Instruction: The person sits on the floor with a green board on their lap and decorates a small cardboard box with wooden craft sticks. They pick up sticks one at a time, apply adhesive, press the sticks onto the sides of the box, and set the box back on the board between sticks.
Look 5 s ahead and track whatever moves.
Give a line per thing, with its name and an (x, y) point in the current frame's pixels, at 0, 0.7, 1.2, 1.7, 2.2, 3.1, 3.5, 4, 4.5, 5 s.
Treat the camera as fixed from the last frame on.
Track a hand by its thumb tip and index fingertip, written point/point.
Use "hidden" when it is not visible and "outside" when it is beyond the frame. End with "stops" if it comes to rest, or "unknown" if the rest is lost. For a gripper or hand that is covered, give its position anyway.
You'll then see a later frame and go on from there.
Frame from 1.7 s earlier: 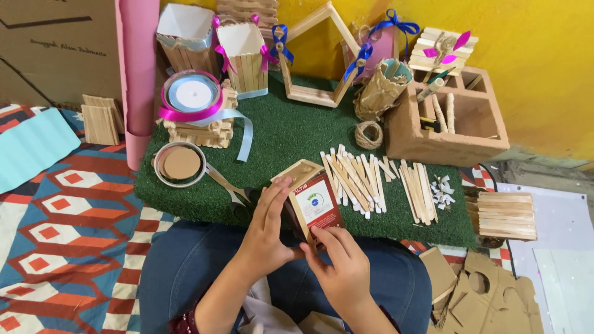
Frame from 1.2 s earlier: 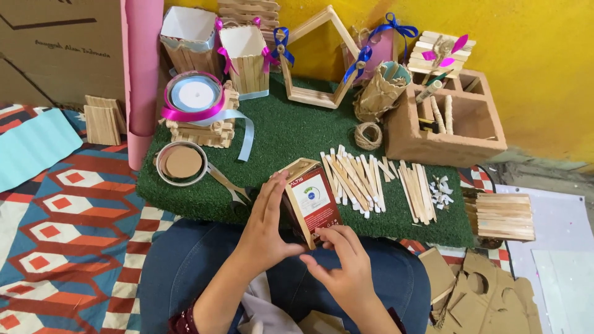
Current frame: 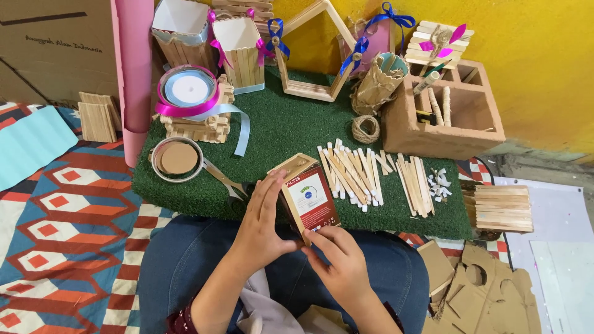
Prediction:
small red cardboard box: (307, 195) (307, 195) (306, 202) (312, 201) (317, 189) (320, 183) (312, 198) (313, 193) stops
left hand: (300, 239)/(283, 180) (306, 238)/(287, 184) (309, 242)/(292, 190) (316, 244)/(303, 224) (320, 263)/(308, 194) (322, 208)/(313, 157) (312, 228)/(302, 169) (322, 218)/(317, 160) (325, 213)/(314, 153) (300, 189)/(313, 149)
right hand: (306, 251)/(307, 232) (306, 248)/(303, 230) (320, 200)/(313, 178) (313, 241)/(331, 176) (305, 224)/(342, 191) (328, 208)/(341, 159) (308, 233)/(334, 172) (316, 225)/(336, 165) (320, 229)/(327, 172) (329, 203)/(325, 176)

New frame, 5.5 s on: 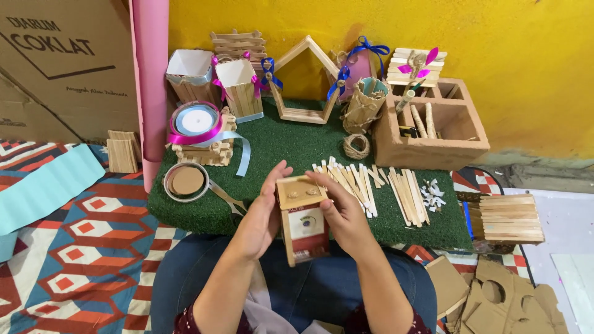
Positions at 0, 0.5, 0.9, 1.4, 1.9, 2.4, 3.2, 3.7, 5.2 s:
small red cardboard box: (303, 218) (311, 243) (308, 241) (302, 236) (293, 220) (279, 202) (265, 207) (283, 203) (293, 207)
left hand: (273, 189)/(289, 161) (286, 213)/(290, 176) (301, 231)/(291, 189) (294, 221)/(287, 189) (281, 205)/(272, 182) (247, 200)/(267, 189) (254, 224)/(219, 199) (248, 223)/(247, 200) (260, 209)/(271, 180)
right hand: (322, 197)/(309, 174) (326, 206)/(305, 194) (340, 212)/(315, 189) (323, 208)/(306, 186) (283, 277)/(292, 193) (300, 242)/(311, 206) (300, 253)/(324, 198) (305, 236)/(320, 195) (296, 244)/(322, 206)

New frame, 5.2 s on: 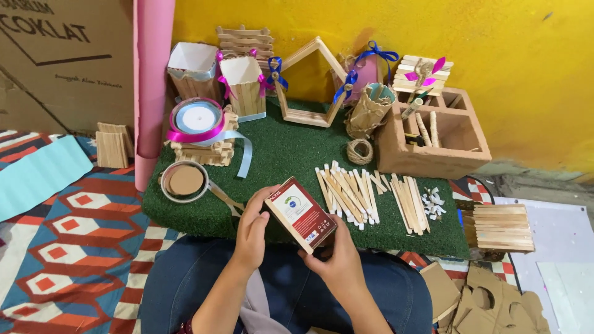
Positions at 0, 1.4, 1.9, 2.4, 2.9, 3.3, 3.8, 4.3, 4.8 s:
small red cardboard box: (300, 216) (299, 215) (305, 194) stops
wooden craft stick: hidden hidden hidden (334, 234) (328, 276) stops
left hand: (267, 218)/(279, 189) (317, 249)/(279, 197) (308, 236)/(300, 180) (330, 258)/(309, 219) (327, 275)/(332, 261) (328, 286)/(336, 273) stops
right hand: (302, 255)/(329, 216) (365, 206)/(368, 205) (363, 207)/(366, 205) (345, 259)/(350, 251) (338, 264)/(338, 253) (339, 273)/(338, 262) (339, 275)/(340, 268) (339, 271)/(340, 265) (339, 274)/(340, 257)

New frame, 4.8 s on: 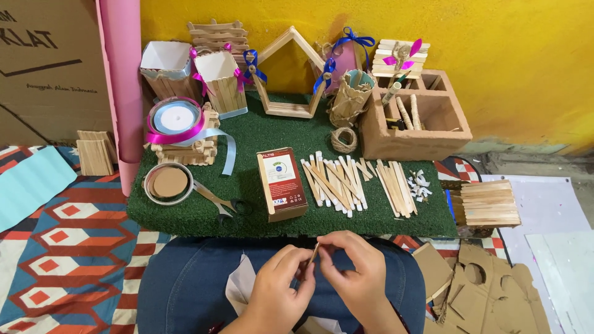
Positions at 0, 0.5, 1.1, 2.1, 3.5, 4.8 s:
wooden craft stick: (312, 259) (313, 254) (309, 257) (304, 255) (282, 250) (288, 235)
left hand: (311, 273)/(316, 259) (310, 272)/(315, 252) (306, 273)/(312, 254) (305, 268)/(308, 255) (284, 243)/(282, 237) (309, 259)/(303, 239)
right hand: (322, 258)/(321, 241) (319, 258)/(323, 245) (316, 257)/(318, 245) (317, 251)/(322, 234) (420, 196)/(423, 194) (328, 264)/(322, 254)

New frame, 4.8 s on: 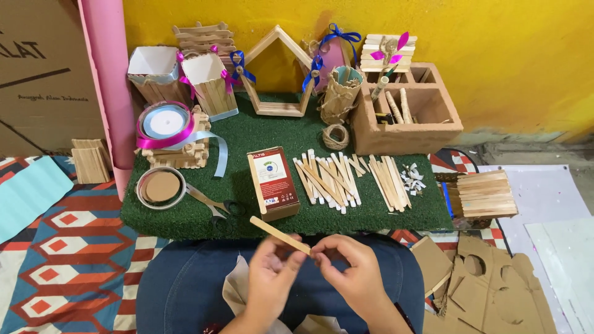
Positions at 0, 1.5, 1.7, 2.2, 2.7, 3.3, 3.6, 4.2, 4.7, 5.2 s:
wooden craft stick: (281, 236) (273, 262) (275, 264) (274, 260) (272, 266) (266, 244) (266, 235) (291, 232) (280, 182) (267, 179)
left hand: (303, 258)/(297, 239) (302, 264)/(301, 259) (302, 264)/(302, 262) (300, 262)/(299, 259) (301, 260)/(299, 260) (289, 250)/(289, 244) (287, 247)/(288, 239) (297, 258)/(301, 249) (276, 201)/(237, 155) (279, 203)/(248, 159)
right hand: (322, 263)/(316, 253) (308, 266)/(312, 257) (307, 267)/(310, 256) (307, 264)/(309, 253) (306, 260)/(310, 251) (400, 198)/(399, 197) (429, 191)/(426, 179) (298, 240)/(292, 232) (281, 184)/(282, 175) (268, 179)/(269, 174)

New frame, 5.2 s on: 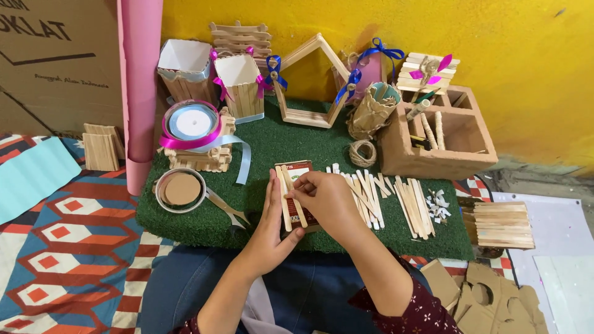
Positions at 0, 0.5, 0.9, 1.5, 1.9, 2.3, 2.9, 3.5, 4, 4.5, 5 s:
left hand: (308, 225)/(278, 173) (308, 227)/(278, 174) (305, 225)/(278, 175) (303, 224)/(280, 176) (293, 222)/(281, 176) (294, 232)/(282, 177) (292, 232)/(283, 180) (293, 229)/(283, 180) (293, 228)/(284, 181) stops
right hand: (296, 196)/(296, 190) (289, 193)/(293, 190) (290, 197)/(290, 190) (293, 199)/(291, 187) (296, 204)/(294, 193) (295, 211)/(289, 193) (295, 230)/(292, 216) (296, 233)/(290, 218) (294, 231)/(291, 218) (295, 233)/(291, 220) (297, 218)/(292, 199)

